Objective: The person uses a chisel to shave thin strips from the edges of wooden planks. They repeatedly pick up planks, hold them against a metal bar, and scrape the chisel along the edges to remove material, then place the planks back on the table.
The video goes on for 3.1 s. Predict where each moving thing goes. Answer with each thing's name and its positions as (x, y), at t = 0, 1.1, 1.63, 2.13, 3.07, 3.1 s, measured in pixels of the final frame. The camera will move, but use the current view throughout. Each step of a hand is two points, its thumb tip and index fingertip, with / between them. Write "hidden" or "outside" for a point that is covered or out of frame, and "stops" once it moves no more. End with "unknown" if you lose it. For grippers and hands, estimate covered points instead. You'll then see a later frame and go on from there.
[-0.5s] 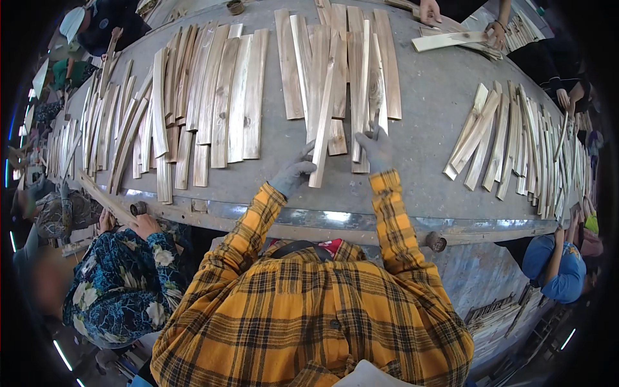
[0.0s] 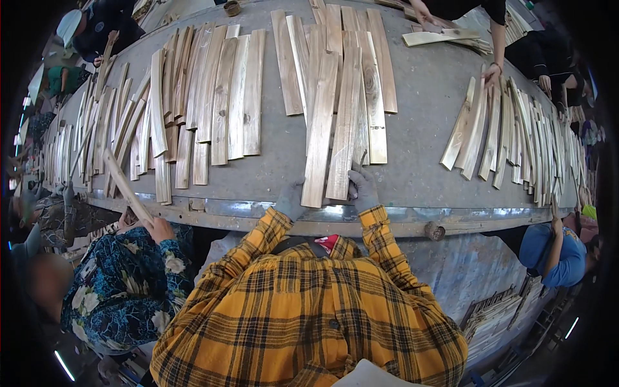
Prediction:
pale wooden plank: (321, 128) (421, 103) stops
knotted wooden plank: (345, 123) (469, 133) stops
tan wooden plank: (315, 75) (310, 77) (293, 101) (311, 118) (387, 150) (399, 150)
light brown wooden plank: (335, 48) (335, 48) (329, 49) (312, 108) (385, 140) (398, 141)
left hand: (312, 186)/(319, 180) (316, 135)/(293, 107) (292, 135)/(302, 139) (322, 161)/(324, 158) (328, 173)/(313, 149) (323, 161)/(309, 140)
right hand: (346, 173)/(344, 160) (455, 160)/(462, 157) (337, 113)/(347, 100) (331, 181)/(332, 168) (385, 174)/(386, 162) (398, 174)/(401, 163)

